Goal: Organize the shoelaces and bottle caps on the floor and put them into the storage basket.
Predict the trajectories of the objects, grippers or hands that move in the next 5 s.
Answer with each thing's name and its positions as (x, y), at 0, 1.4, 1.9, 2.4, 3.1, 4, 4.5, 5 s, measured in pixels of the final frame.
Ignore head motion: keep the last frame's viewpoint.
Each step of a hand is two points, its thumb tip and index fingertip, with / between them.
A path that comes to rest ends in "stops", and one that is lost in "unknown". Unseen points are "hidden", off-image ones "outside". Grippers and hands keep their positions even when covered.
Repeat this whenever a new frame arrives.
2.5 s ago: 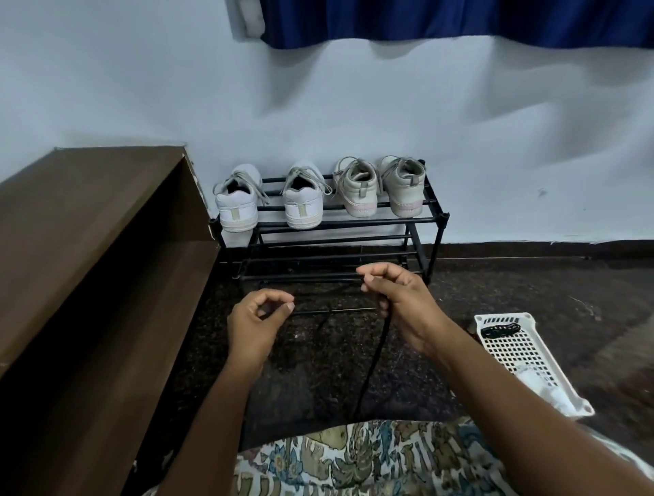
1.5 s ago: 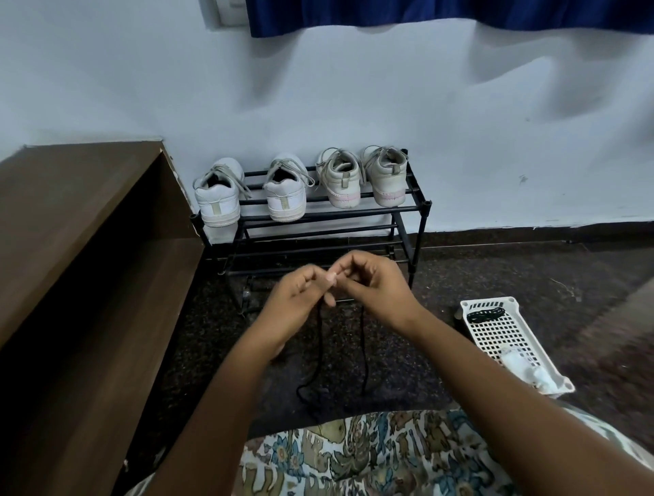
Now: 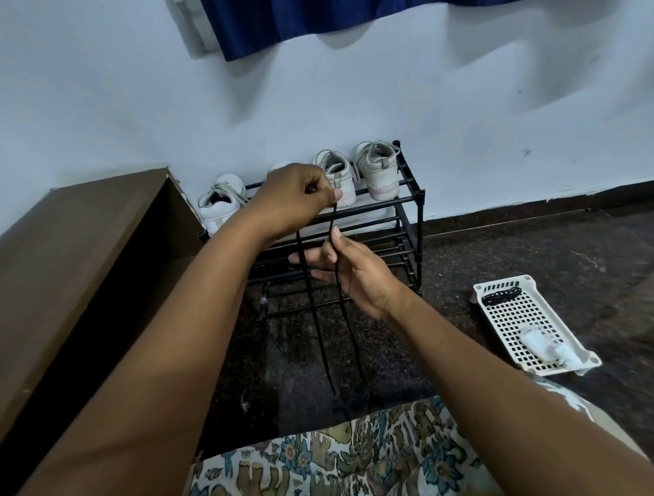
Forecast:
black shoelace: (333, 256) (221, 148) (168, 195) (203, 237) (320, 343) (348, 325) (344, 304) (300, 292)
right hand: (331, 227)/(334, 259) (367, 252)/(364, 270) (380, 262)/(372, 275) (392, 272)/(375, 270) (369, 280)/(358, 286) (343, 288)/(339, 281) (348, 277)/(347, 276) (359, 247)/(358, 245)

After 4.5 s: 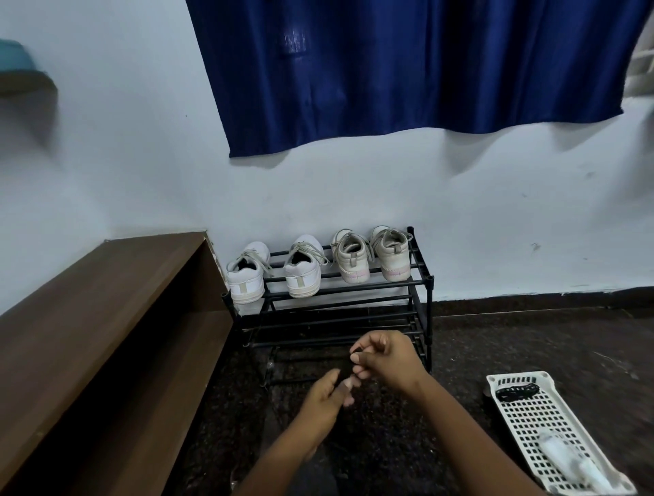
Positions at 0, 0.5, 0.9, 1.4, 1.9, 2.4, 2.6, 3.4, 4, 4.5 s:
black shoelace: (347, 384) (308, 367) (317, 323) (309, 323) (307, 318) (318, 322) (319, 330) (344, 329) (469, 389) (531, 398)
left hand: (358, 378)/(358, 381) (298, 324)/(300, 347) (279, 293)/(288, 310) (252, 281)/(271, 297) (250, 263)/(263, 291) (258, 269)/(270, 301) (262, 272)/(276, 309) (295, 285)/(310, 304) (443, 378)/(445, 385) (507, 401)/(502, 396)
right hand: (354, 357)/(353, 356) (366, 329)/(365, 327) (362, 326)/(363, 324) (351, 337)/(350, 334) (340, 341)/(334, 340) (353, 329)/(357, 327) (345, 336)/(337, 318) (368, 335)/(368, 337) (498, 393)/(495, 394) (560, 407)/(556, 400)

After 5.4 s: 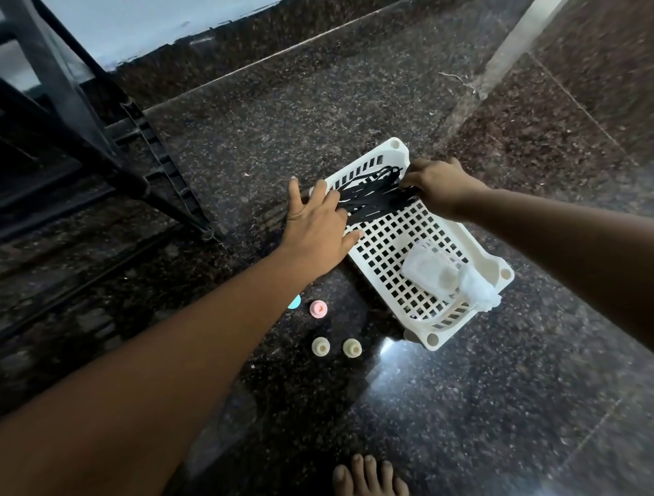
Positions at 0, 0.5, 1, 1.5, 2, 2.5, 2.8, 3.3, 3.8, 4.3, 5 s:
clear plastic spray bottle: (448, 276) (448, 276) (442, 273) (427, 268) (449, 259) (456, 264) stops
cream bottle cap: (321, 347) (321, 347) (321, 347) (321, 347) (321, 347) (321, 347) (321, 344) (353, 296) (376, 246) stops
cream bottle cap: (352, 348) (352, 348) (352, 348) (352, 348) (352, 348) (350, 349) (352, 347) (382, 281) (402, 228) (401, 232) (400, 234)
pink bottle cap: (318, 309) (318, 309) (318, 309) (318, 309) (318, 309) (318, 309) (318, 309) (318, 309) (318, 309) (318, 309) (337, 297)
left hand: (361, 226)/(339, 215) (370, 241)/(345, 228) (351, 261)/(339, 238) (331, 335)/(324, 311) (338, 353)/(333, 345) (324, 374)/(316, 344) (327, 356)/(322, 337) (352, 303)/(351, 287) (383, 248)/(369, 237) (380, 253)/(369, 238) (289, 324)/(294, 287)
right hand: (425, 186)/(399, 184) (421, 186)/(396, 173) (466, 299)/(470, 282) (425, 294)/(434, 277) (452, 278)/(454, 262) (341, 356)/(343, 339) (350, 346)/(352, 340) (387, 284)/(382, 273) (407, 227)/(410, 196) (409, 234)/(405, 200) (319, 319)/(313, 307)

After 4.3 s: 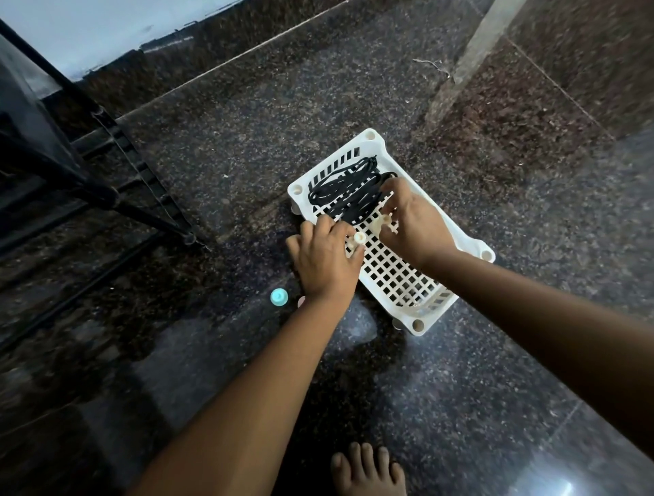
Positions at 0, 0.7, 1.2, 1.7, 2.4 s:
turquoise bottle cap: (279, 297) (279, 297) (300, 294) (389, 271) (381, 272)
pink bottle cap: (300, 302) (320, 290) (336, 280) (407, 254) (400, 258)
left hand: (363, 245)/(351, 230) (278, 321)/(280, 284) (299, 298)/(294, 282) (402, 278)/(384, 270) (390, 282)/(376, 271)
right hand: (389, 224)/(383, 190) (306, 314)/(300, 302) (340, 283)/(339, 280) (405, 254)/(412, 252) (402, 261)/(409, 251)

